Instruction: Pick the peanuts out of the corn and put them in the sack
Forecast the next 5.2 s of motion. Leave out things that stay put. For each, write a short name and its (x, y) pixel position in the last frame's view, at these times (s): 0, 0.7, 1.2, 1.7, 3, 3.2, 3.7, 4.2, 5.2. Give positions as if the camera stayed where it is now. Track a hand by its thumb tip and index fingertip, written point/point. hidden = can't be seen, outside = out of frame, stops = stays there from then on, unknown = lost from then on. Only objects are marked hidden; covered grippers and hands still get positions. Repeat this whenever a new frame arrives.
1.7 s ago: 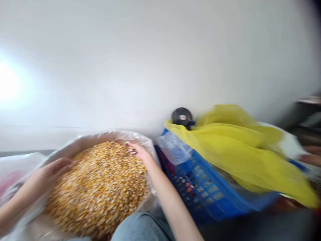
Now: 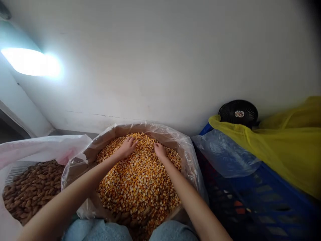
left hand: (138, 141)/(137, 139) (133, 139)/(139, 144) (131, 139)/(134, 142) (130, 139)/(132, 141) (121, 155)/(122, 153) (121, 156)/(122, 154) (118, 149)/(118, 151) (112, 146)/(113, 152) (147, 162)/(146, 160)
right hand: (153, 144)/(152, 145) (145, 139)/(136, 141) (142, 139)/(133, 143) (137, 144)/(136, 145) (133, 151)/(134, 154) (130, 158)/(129, 157) (130, 159)/(131, 158) (130, 155)/(133, 160) (155, 135)/(153, 141)

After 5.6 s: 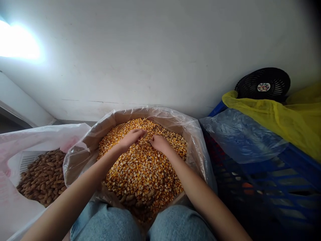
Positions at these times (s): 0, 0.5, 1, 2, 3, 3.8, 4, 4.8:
left hand: (145, 133)/(144, 137) (149, 135)/(146, 137) (149, 127)/(146, 130) (143, 135)/(142, 137) (125, 112)/(128, 116) (121, 119)/(125, 116) (123, 119)/(126, 116) (128, 120)/(132, 115)
right hand: (150, 140)/(152, 142) (157, 126)/(155, 129) (155, 133)/(154, 134) (155, 127)/(154, 131) (163, 124)/(161, 129) (152, 128)/(153, 126) stops

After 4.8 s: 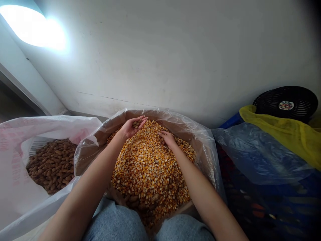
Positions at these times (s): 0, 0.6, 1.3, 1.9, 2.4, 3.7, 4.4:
left hand: (140, 120)/(144, 115) (139, 121)/(139, 114) (136, 120)/(136, 116) (136, 120)/(136, 116) stops
right hand: (159, 133)/(159, 131) (156, 133)/(158, 130) (158, 131)/(160, 128) (161, 128)/(162, 127) (162, 126)/(162, 127) (160, 127)/(161, 128) (165, 126)/(165, 127)

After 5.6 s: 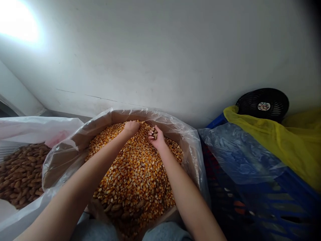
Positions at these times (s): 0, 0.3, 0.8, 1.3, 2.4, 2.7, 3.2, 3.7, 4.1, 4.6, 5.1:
handful of peanuts in shells: (153, 133) (155, 134) (155, 135) (157, 134) (159, 136) (160, 136) (156, 134) (161, 132) (160, 134) (159, 134) (157, 134)
left hand: (139, 129)/(140, 128) (139, 125)/(140, 125) (142, 126)/(141, 127) (128, 112)/(129, 114) (130, 114)/(132, 116) stops
right hand: (155, 126)/(155, 129) (156, 126)/(156, 129) (157, 127)/(156, 130) (156, 127)/(158, 130) (159, 130)/(157, 130) (161, 129)/(159, 132) (153, 132)/(154, 131) (163, 125)/(159, 128) (159, 134)/(159, 132) (157, 133)/(158, 132) (153, 133)/(155, 132)

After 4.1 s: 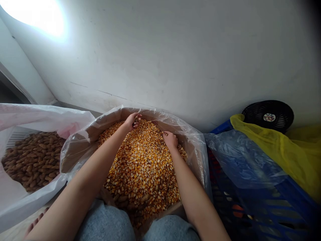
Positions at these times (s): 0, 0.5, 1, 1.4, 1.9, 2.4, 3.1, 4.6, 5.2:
left hand: (139, 114)/(141, 115) (140, 114)/(141, 116) (139, 114)/(142, 116) (140, 115)/(142, 117) (154, 121)/(153, 123) (156, 126)/(154, 129) (163, 151)/(161, 149) (157, 128)/(154, 131) (158, 131)/(153, 133)
right hand: (164, 134)/(164, 133) (163, 133)/(163, 133) (159, 132)/(160, 132) (159, 132)/(160, 132) (163, 128)/(162, 130) (155, 127)/(154, 127) (164, 122)/(161, 123) (160, 147)/(161, 142) (159, 147)/(160, 142)

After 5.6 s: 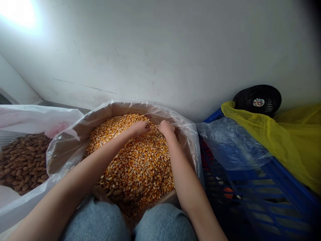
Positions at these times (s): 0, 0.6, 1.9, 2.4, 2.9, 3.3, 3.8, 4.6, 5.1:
handful of peanuts in shells: hidden (158, 121) (158, 121) (135, 125) hidden hidden hidden hidden hidden
left hand: (152, 129)/(148, 129) (155, 134)/(152, 133) (151, 133)/(150, 133) unknown
right hand: (158, 129)/(160, 126) (155, 120)/(157, 122) (156, 109)/(157, 112) (127, 117)/(131, 118) unknown

